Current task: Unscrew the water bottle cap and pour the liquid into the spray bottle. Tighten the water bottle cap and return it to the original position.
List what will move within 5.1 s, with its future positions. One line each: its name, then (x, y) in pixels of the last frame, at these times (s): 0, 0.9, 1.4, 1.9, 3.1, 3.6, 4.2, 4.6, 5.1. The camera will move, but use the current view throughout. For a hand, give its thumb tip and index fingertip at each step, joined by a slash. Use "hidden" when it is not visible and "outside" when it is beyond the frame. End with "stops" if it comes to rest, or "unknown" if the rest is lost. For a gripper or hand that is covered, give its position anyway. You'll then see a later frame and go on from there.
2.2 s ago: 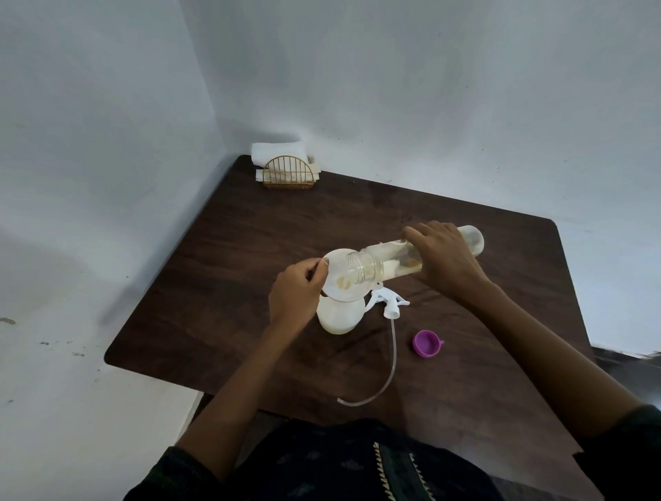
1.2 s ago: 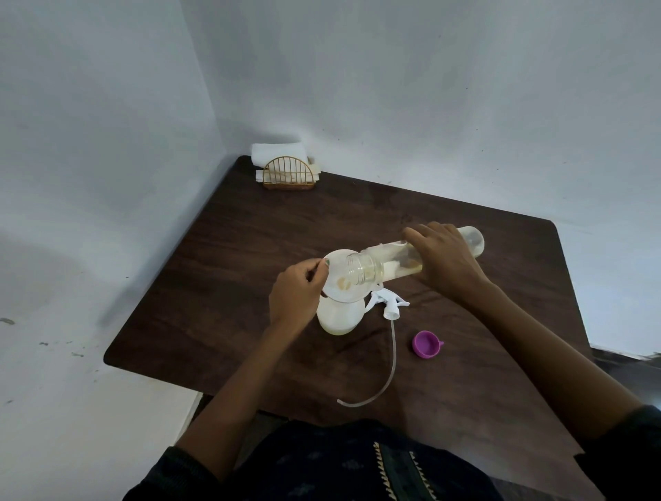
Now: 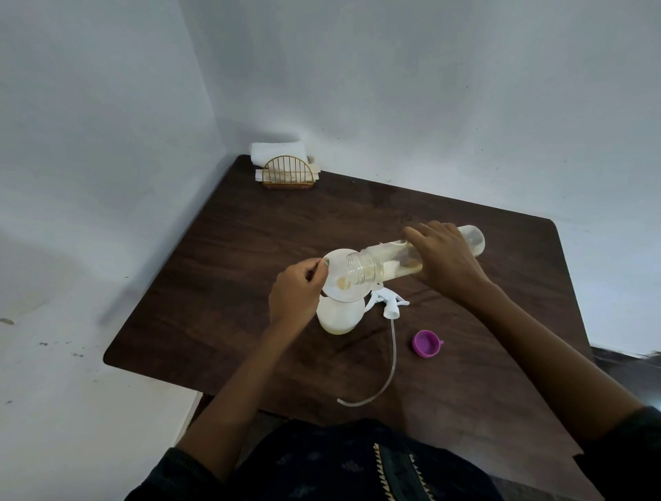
clear water bottle: (412, 255) (413, 255) (413, 255) (413, 255) (418, 258) (442, 229) (440, 198) (437, 199) (436, 179)
purple bottle cap: (427, 344) (427, 344) (427, 344) (427, 344) (427, 344) (427, 344) (427, 344) (422, 340) (495, 127)
left hand: (324, 259)/(327, 278) (323, 260)/(325, 283) (324, 260)/(326, 278) (325, 260)/(327, 277) (312, 248)/(310, 246) (455, 231)/(435, 185) (479, 204)/(453, 174) (472, 205)/(450, 172) (473, 177)/(453, 144)
right hand: (415, 270)/(408, 244) (413, 269)/(409, 244) (415, 268)/(409, 243) (416, 267)/(408, 243) (392, 273)/(404, 248) (409, 240)/(416, 221) (416, 310)/(424, 275) (423, 351)/(419, 323) (497, 105)/(492, 107)

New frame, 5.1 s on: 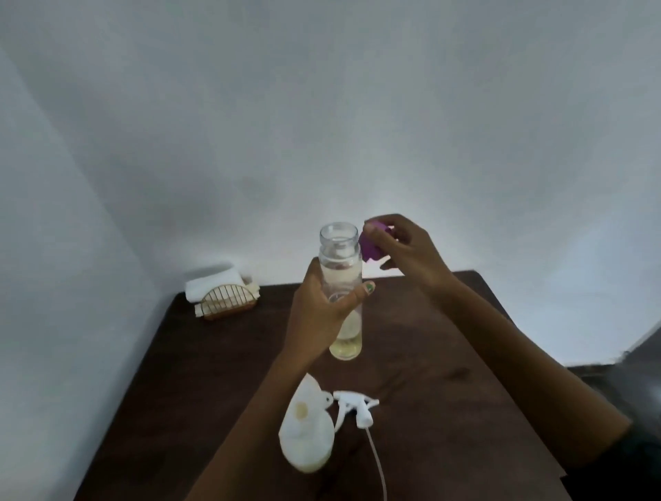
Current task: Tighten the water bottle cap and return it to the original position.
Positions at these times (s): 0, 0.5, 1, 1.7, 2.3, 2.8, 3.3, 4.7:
clear water bottle: (343, 293) (330, 281) (329, 292) (325, 299) (321, 301) (326, 305) (320, 312) (277, 272)
purple bottle cap: (373, 241) (325, 197) (326, 229) (327, 246) (317, 247) (330, 258) (312, 255) (269, 248)
left hand: (372, 285)/(347, 261) (363, 259)/(331, 236) (356, 272)/(327, 246) (352, 286)/(327, 260) (346, 284)/(319, 261) (354, 292)/(329, 265) (343, 297)/(320, 273) (295, 281)/(263, 273)
right hand: (367, 227)/(367, 225) (323, 214)/(336, 191) (331, 244)/(303, 225) (305, 239)/(309, 243) (297, 219)/(352, 232) (292, 249)/(328, 239) (304, 268)/(292, 246) (266, 258)/(265, 237)

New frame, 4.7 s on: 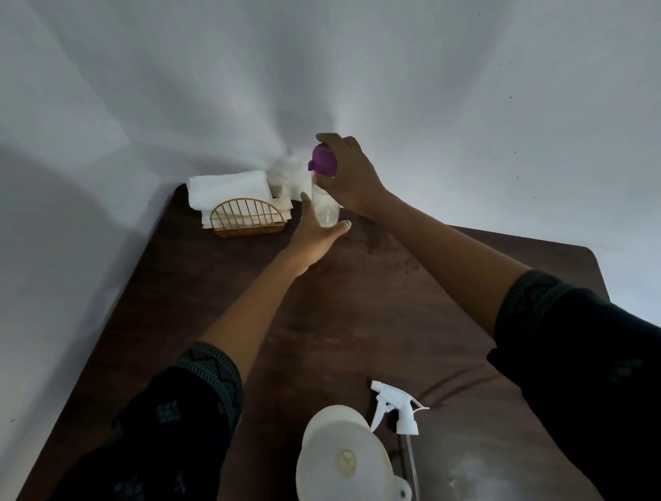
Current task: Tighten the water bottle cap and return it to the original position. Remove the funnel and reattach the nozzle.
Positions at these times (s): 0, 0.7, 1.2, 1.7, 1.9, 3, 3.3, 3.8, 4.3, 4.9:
white plastic funnel: (345, 465) (345, 465) (346, 464) (344, 464) (344, 471) (352, 467) (366, 449) (376, 312) (383, 248) (396, 231)
left hand: (351, 220)/(302, 191) (332, 340)/(325, 303) (291, 468)/(302, 421) (294, 488)/(316, 438) (296, 492)/(317, 442) (301, 473)/(312, 452) (318, 458)/(334, 446) (382, 332)/(351, 288) (388, 261)/(354, 235) (376, 252)/(349, 228)
right hand: (315, 175)/(319, 136) (382, 298)/(380, 257) (380, 480)/(368, 444) (396, 491)/(376, 465) (395, 496)/(374, 468) (406, 493)/(385, 469) (421, 458)/(404, 440) (394, 333)/(401, 298) (386, 280)/(410, 236) (399, 275)/(421, 233)

